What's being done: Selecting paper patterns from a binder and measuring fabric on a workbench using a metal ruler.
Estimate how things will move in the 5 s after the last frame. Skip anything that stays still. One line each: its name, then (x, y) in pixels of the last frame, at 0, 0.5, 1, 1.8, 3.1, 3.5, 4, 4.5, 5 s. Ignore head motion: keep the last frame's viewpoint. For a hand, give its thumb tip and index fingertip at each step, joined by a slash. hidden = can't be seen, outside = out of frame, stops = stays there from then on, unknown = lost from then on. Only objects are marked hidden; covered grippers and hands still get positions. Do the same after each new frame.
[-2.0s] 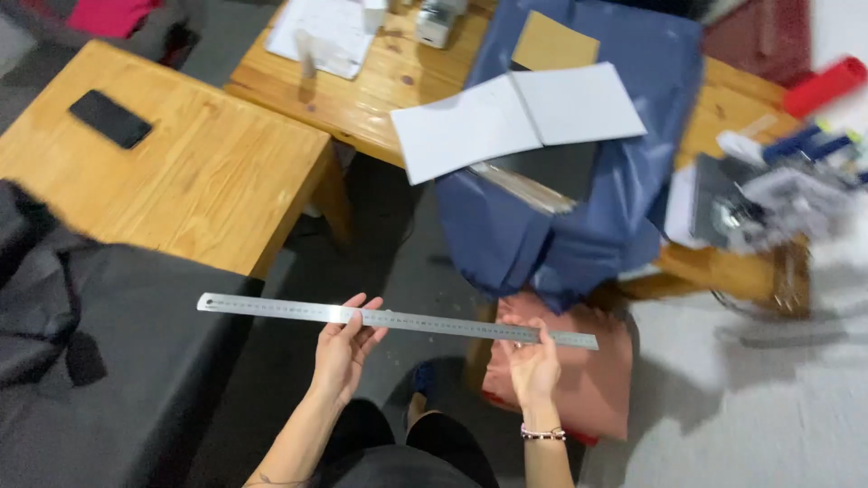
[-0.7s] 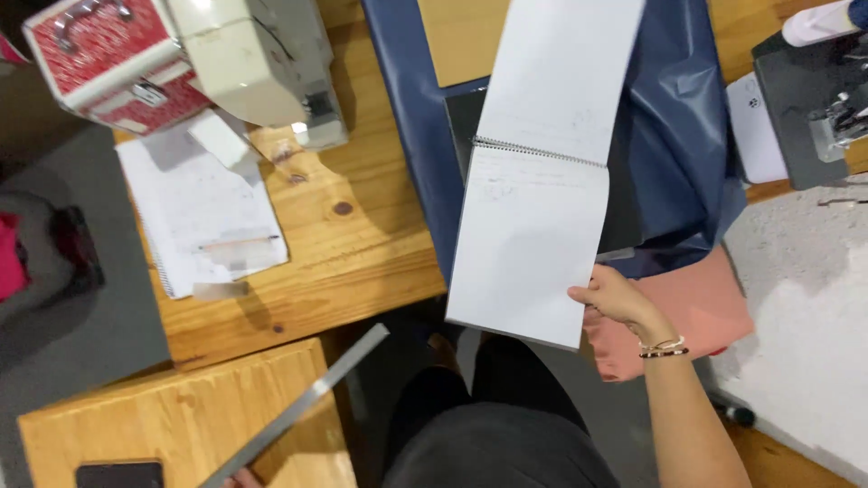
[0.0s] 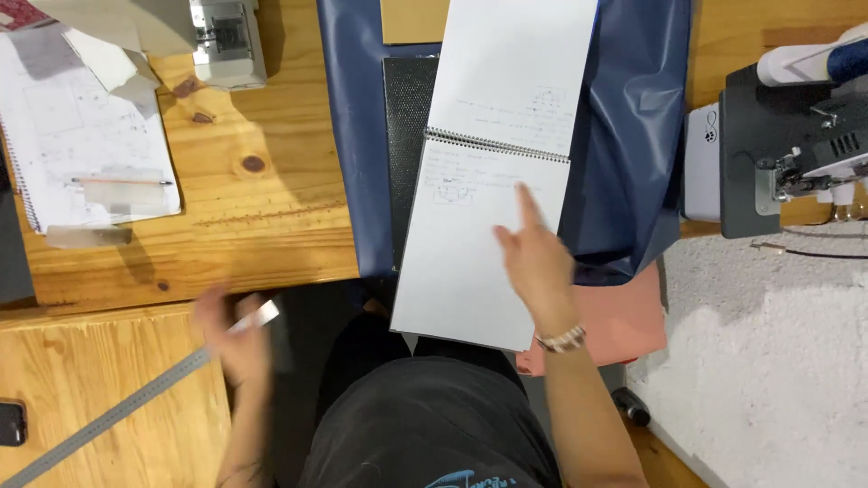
white spiral notebook with blue cover: (498, 145) (498, 145) (498, 145) (498, 145) (496, 157) (497, 152) (497, 152) (440, 150) (429, 150)
left hand: (253, 301)/(218, 286) (453, 236)/(455, 193) (452, 244)/(449, 202) (454, 244)/(451, 194) (394, 302)/(410, 289) (402, 295)/(414, 287) (399, 297)/(407, 285) (277, 252)/(292, 236) (152, 209)/(178, 202)
right hand: (493, 229)/(518, 187) (458, 219)/(486, 166) (448, 223)/(430, 166) (457, 227)/(455, 170) (532, 248)/(566, 228) (456, 238)/(459, 194) (454, 205)/(459, 166) (572, 80)/(574, 94) (573, 168)/(593, 155)

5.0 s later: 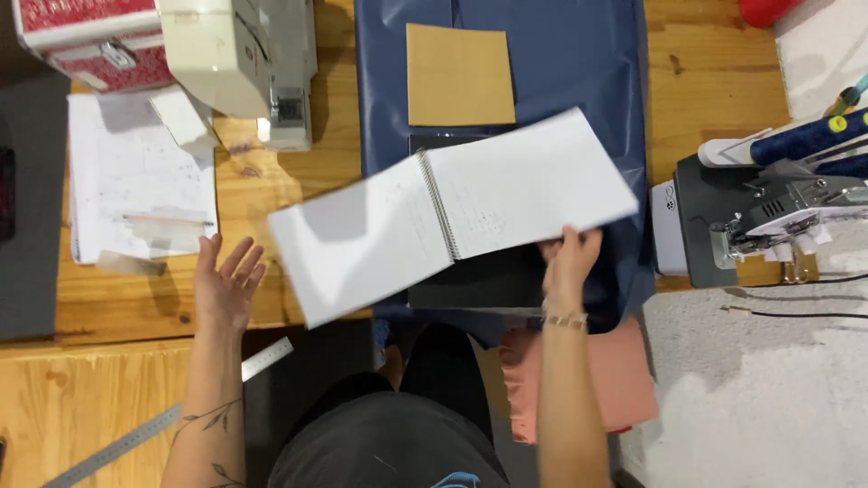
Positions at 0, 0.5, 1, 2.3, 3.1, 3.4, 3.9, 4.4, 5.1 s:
white spiral notebook with blue cover: (439, 206) (402, 207) (402, 207) (337, 187) (299, 244) (245, 233) stops
black ring binder with plastic sleeves: (486, 275) (486, 275) (486, 275) (486, 275) (486, 275) (486, 275) (487, 211) (414, 252) (403, 265)
left hand: (201, 237)/(217, 238) (370, 294)/(369, 292) (382, 262)/(380, 257) (168, 246)/(204, 202) (253, 270)/(250, 265) (260, 266)/(225, 251) (421, 278)/(439, 276) (292, 258)/(277, 250) (336, 248)/(315, 216)
right hand: (563, 221)/(578, 213) (435, 341)/(423, 343) (399, 304)/(401, 258) (412, 114)/(420, 94) (330, 225)/(338, 202) (453, 236)/(456, 216) (549, 260)/(563, 219) (449, 267)/(468, 236) (468, 299)/(472, 281)

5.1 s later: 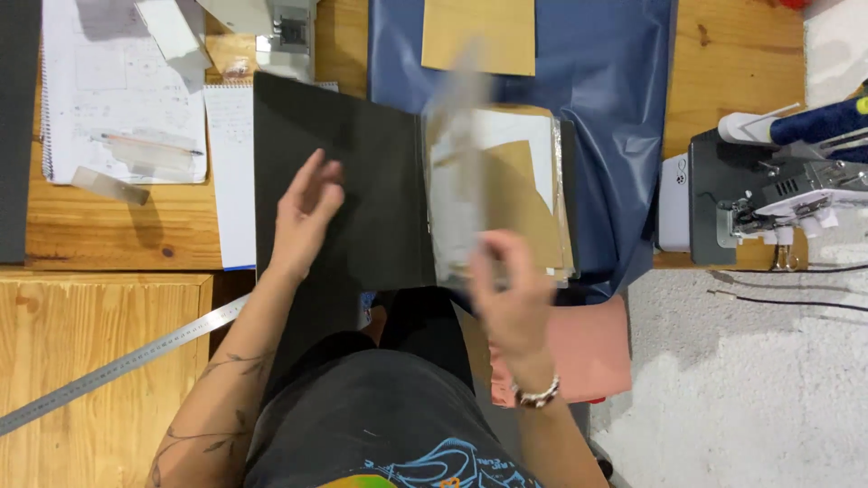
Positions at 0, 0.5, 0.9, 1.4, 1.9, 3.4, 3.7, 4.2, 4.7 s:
left hand: (341, 189)/(321, 154) (319, 222)/(316, 204) (319, 220)/(315, 203) (322, 225)/(313, 206) (352, 234)/(348, 206) (336, 231)/(327, 216) (337, 228)/(328, 214) (345, 229)/(337, 221) (350, 223)/(343, 213)
right hand: (477, 253)/(483, 235) (525, 258)/(561, 242) (525, 262)/(564, 245) (533, 261)/(568, 249) (570, 246)/(575, 242) (528, 229)/(556, 208) (526, 228)/(549, 209) (415, 131)/(412, 102) (364, 108)/(358, 94)

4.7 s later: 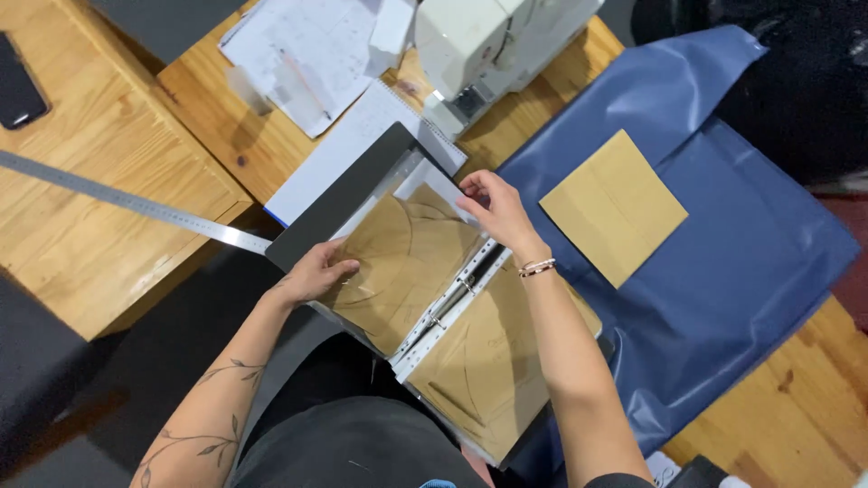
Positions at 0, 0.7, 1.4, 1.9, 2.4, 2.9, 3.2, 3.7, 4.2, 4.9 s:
stack of brown paper patterns: (400, 264) (394, 258) (367, 254) (541, 159) (382, 285) (335, 232) (296, 221) (257, 225) (269, 226) (269, 226)
half-circle brown paper pattern: hidden hidden hidden hidden (390, 258) (351, 230) (337, 234) (373, 226) (224, 199) (244, 209)
left hand: (368, 269)/(372, 255) (367, 265)/(374, 248) (361, 269)/(371, 241) (355, 264)/(364, 232) (357, 187)/(401, 251) (359, 261)/(360, 240) (320, 229)/(330, 234) (255, 214)/(254, 192) (220, 188)/(221, 189) (232, 194)/(237, 192)
right hand: (457, 200)/(464, 187) (464, 202)/(463, 197) (410, 234)/(438, 226) (607, 155)/(612, 130) (452, 260)/(464, 242) (348, 278)/(402, 251) (340, 254)/(353, 246) (382, 245)/(383, 232) (327, 269)/(380, 239) (394, 266)/(400, 263)

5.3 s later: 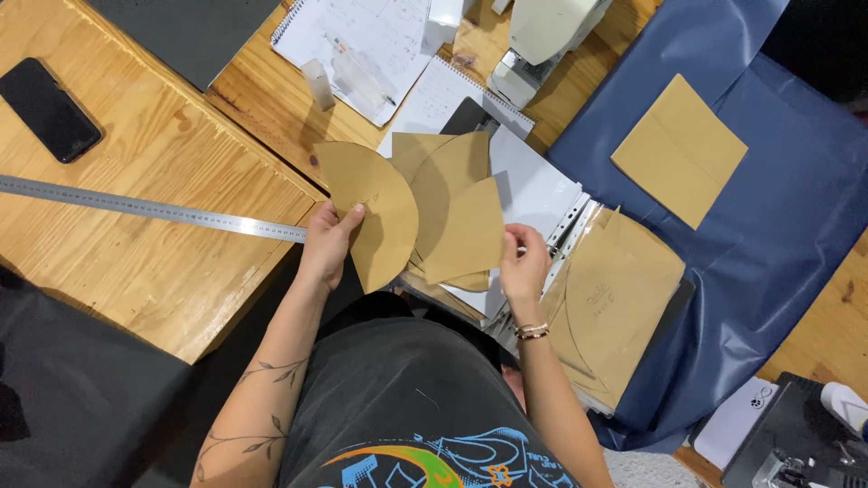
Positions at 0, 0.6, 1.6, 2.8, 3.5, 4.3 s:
half-circle brown paper pattern: (372, 210) (374, 233) (381, 210) (315, 210) (321, 202) (359, 205)
quarter-circle brown paper pattern, labeled along edge: hidden hidden hidden (437, 210) (431, 208) (507, 183)
left hand: (363, 205)/(362, 197) (374, 230)/(374, 218) (384, 220)/(379, 206) (321, 189)/(304, 204) (309, 187)/(318, 185) (346, 191)/(349, 198)
right hand: (510, 233)/(509, 228) (412, 270)/(419, 267) (544, 233)/(535, 201) (504, 180)/(511, 176) (457, 214)/(448, 159) (547, 202)/(546, 194)

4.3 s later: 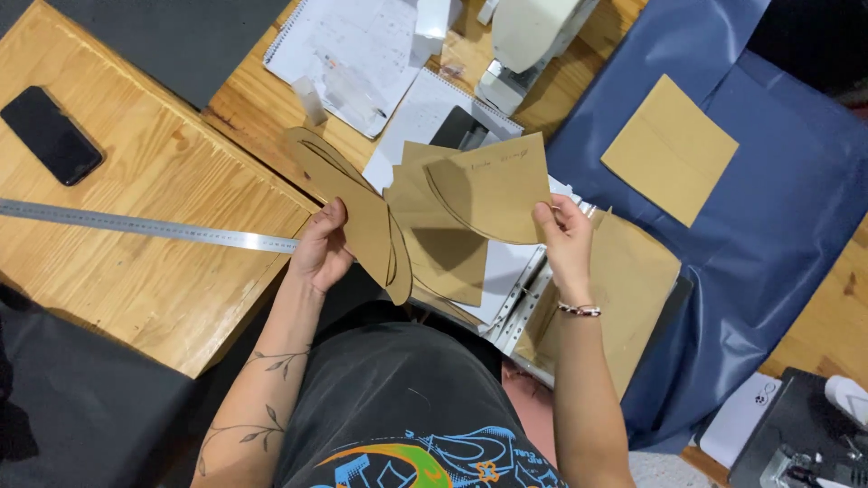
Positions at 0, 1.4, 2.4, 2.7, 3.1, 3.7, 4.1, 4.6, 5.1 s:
stack of brown paper patterns: (437, 230) (437, 230) (437, 230) (437, 230) (437, 230) (437, 230) (437, 230) (437, 230) (461, 220)
half-circle brown paper pattern: (353, 214) (322, 238) (367, 211) (367, 228) (392, 246) (234, 220) (183, 244) (87, 392) (394, 235)
quarter-circle brown paper pattern, labeled along edge: (496, 187) (212, 224) stops
quarter-circle brown paper pattern, labeled at corner: hidden hidden hidden hidden (458, 217) (458, 217) (450, 243) (235, 217) (250, 217)
left hand: (340, 201)/(343, 208) (310, 225)/(294, 242) (358, 208)/(350, 217) (345, 239)/(347, 225) (372, 249)/(374, 240) (253, 196)/(252, 188) (221, 197)/(218, 197) (110, 322)/(109, 324) (380, 222)/(372, 215)
right hand: (537, 204)/(536, 197) (453, 230)/(489, 180) (457, 216)/(461, 201) (468, 214)/(467, 209) (412, 240)/(407, 226) (458, 251)/(500, 210) (492, 231)/(500, 218) (300, 203)/(313, 198) (498, 208)/(494, 204)

